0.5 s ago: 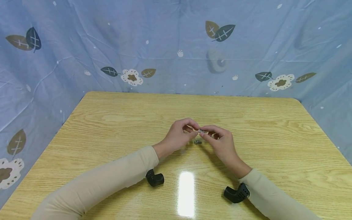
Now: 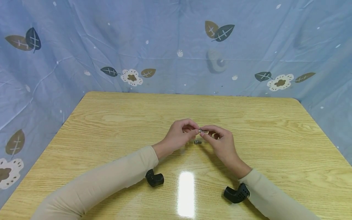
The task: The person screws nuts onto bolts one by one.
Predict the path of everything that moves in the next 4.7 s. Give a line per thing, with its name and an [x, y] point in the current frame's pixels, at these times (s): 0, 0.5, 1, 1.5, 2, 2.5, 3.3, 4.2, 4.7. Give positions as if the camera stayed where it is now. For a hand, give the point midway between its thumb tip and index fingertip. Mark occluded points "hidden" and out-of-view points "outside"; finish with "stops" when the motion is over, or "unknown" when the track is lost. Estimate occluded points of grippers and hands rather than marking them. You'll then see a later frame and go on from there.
medium silver bolt: [202, 131] [203, 131] [202, 131] [202, 131] [203, 131] [202, 132] [199, 131] [199, 135] [198, 136]
small silver nut: [201, 131] [200, 131] [200, 131] [200, 131] [200, 131] [200, 132] [197, 131] [196, 134] [196, 136]
left hand: [201, 131] [200, 131] [200, 132] [200, 130] [200, 132] [201, 132] [197, 131] [197, 135] [196, 137]

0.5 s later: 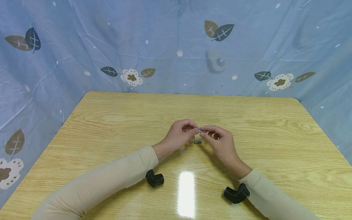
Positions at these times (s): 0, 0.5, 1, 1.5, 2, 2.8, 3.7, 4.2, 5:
medium silver bolt: [202, 131] [202, 131] [202, 131] [202, 131] [202, 131] [199, 131] [199, 135] stops
small silver nut: [200, 131] [200, 131] [200, 131] [200, 131] [199, 131] [197, 131] [196, 134] stops
left hand: [200, 131] [200, 132] [200, 130] [200, 132] [201, 132] [197, 131] [196, 135] stops

